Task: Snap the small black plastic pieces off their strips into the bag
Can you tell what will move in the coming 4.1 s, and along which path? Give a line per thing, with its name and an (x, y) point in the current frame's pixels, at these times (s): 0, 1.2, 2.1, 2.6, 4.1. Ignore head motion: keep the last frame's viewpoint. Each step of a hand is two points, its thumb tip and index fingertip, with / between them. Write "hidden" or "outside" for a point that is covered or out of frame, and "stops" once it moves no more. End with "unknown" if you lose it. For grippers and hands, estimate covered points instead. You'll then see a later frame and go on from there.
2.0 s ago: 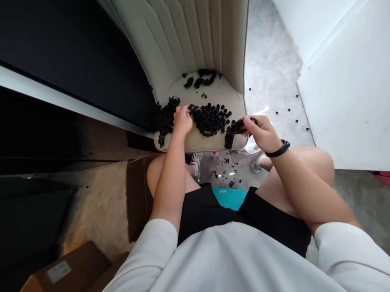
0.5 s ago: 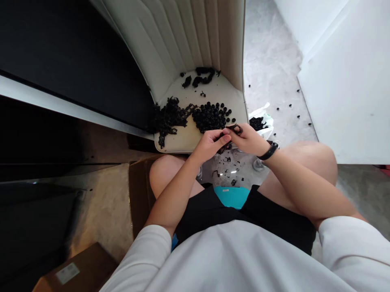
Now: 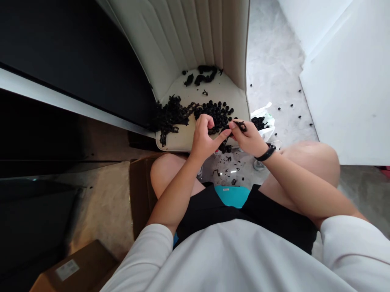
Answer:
black plastic strip: (232, 132) (232, 129) (226, 154) (233, 143) (233, 134)
small black plastic piece: hidden (209, 139) (197, 110) hidden hidden
left hand: (232, 129)/(218, 131) (208, 135)/(210, 147) (202, 107)/(202, 100) (228, 126)/(232, 120) (223, 132)/(222, 142)
right hand: (228, 122)/(236, 136) (240, 115)/(236, 133) (220, 151)/(234, 157) (229, 132)/(233, 137) (241, 120)/(241, 135)

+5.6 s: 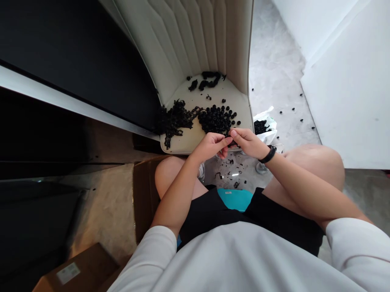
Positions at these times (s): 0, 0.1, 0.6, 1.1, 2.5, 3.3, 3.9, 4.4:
black plastic strip: (232, 140) (232, 140) (240, 131) (235, 150) (235, 137) (233, 138) (233, 139) (238, 133)
small black plastic piece: hidden hidden (222, 140) (196, 114) hidden hidden hidden hidden
left hand: (236, 137)/(226, 149) (235, 138)/(226, 147) (221, 138)/(226, 147) (202, 113)/(204, 106) (238, 141)/(236, 139) (232, 136)/(230, 145) (233, 132)/(226, 147) (223, 143)/(224, 153)
right hand: (230, 132)/(235, 143) (231, 132)/(236, 143) (244, 118)/(239, 128) (231, 148)/(246, 152) (236, 126)/(236, 135) (234, 128)/(240, 140) (232, 129)/(238, 143) (245, 122)/(248, 132)

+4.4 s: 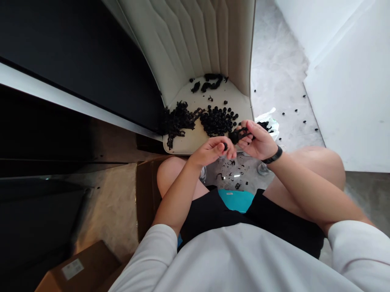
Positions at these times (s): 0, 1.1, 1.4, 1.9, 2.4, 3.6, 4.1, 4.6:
black plastic strip: (239, 135) (241, 154) (239, 153) (246, 143) (235, 135) (228, 145) (228, 140) (234, 145)
small black plastic piece: (225, 147) (203, 115) hidden hidden hidden hidden hidden hidden
left hand: (224, 144)/(225, 154) (207, 114)/(207, 111) (202, 117)/(208, 111) (234, 139)/(241, 146) (235, 141)/(233, 143) (237, 145)/(231, 152) (234, 139)/(229, 138) (234, 139)/(228, 149)
right hand: (245, 124)/(248, 134) (230, 153)/(248, 156) (231, 153)/(247, 154) (238, 144)/(255, 146) (239, 132)/(237, 131) (229, 141)/(238, 151) (232, 134)/(238, 147) (232, 135)/(232, 149)

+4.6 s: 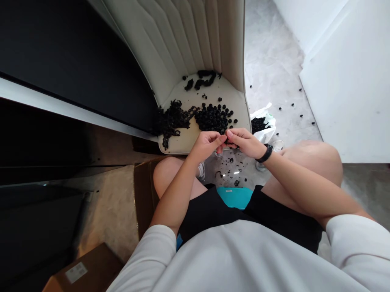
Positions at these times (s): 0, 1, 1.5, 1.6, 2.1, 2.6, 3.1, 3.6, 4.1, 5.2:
black plastic strip: (229, 142) (231, 156) (225, 161) (226, 161) (227, 149) (229, 136) (233, 135) (225, 135) (222, 140) (221, 141)
left hand: (228, 137)/(223, 147) (204, 113)/(204, 109) (203, 106)/(205, 107) (202, 107)/(205, 107) (216, 131)/(222, 132) (229, 144)/(232, 139) (236, 141)/(234, 137) (230, 138)/(227, 138) (234, 144)/(229, 142) (228, 136)/(218, 149)
right hand: (226, 132)/(227, 146) (222, 159)/(236, 161) (220, 163)/(225, 166) (220, 163)/(225, 165) (225, 144)/(228, 147) (225, 128)/(227, 134) (226, 124)/(239, 133) (227, 125)/(229, 134) (223, 133)/(236, 140) (218, 131)/(229, 141)

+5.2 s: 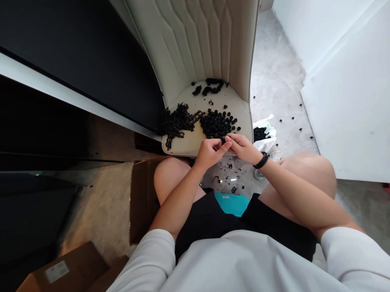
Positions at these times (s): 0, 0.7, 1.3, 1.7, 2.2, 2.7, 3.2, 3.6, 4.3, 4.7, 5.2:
black plastic strip: (224, 146) (233, 147) (238, 157) (240, 144) (228, 145) (223, 142) (223, 146) (228, 144) stops
left hand: (232, 142)/(220, 153) (221, 154)/(220, 158) (212, 116)/(208, 114) (231, 144)/(230, 143) (233, 152)/(231, 144) (231, 145)/(224, 146) (230, 152)/(227, 149) (226, 145)/(229, 147) (231, 145)/(220, 157) (230, 147)/(226, 157) (227, 143)/(223, 152)
right hand: (223, 137)/(232, 146) (236, 140)/(243, 148) (229, 154)/(244, 156) (230, 144)/(244, 142) (230, 138)/(229, 138) (228, 137)/(234, 145) (224, 141)/(237, 148) (225, 137)/(233, 148) (230, 140)/(239, 149) (229, 139)/(237, 149) (228, 139)/(233, 148)

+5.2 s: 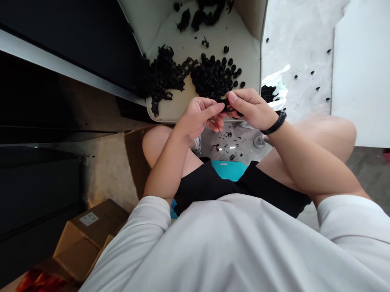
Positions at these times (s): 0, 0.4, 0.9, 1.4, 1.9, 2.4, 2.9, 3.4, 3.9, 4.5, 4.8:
black plastic strip: (229, 106) (227, 114) (249, 97) (246, 116) (247, 99) (238, 94) (228, 98) (229, 102) (236, 101) (234, 105) (235, 104)
small black plastic piece: hidden hidden (194, 130) (202, 90) hidden hidden hidden hidden hidden hidden hidden
left hand: (227, 101)/(222, 116) (219, 119)/(209, 122) (193, 138)/(198, 132) (209, 93)/(210, 85) (215, 88)/(220, 74) (237, 97)/(239, 98) (234, 99)/(224, 104) (235, 106)/(229, 105) (235, 105)/(232, 111) (233, 104)/(226, 117) (223, 107)/(222, 119)
right hand: (228, 94)/(235, 110) (236, 94)/(238, 111) (274, 74)/(280, 95) (241, 107)/(262, 113) (254, 85)/(250, 94) (231, 93)/(237, 95) (231, 100)/(232, 100) (232, 93)/(238, 105) (233, 94)/(232, 104) (229, 96)/(233, 108) (240, 93)/(236, 107)

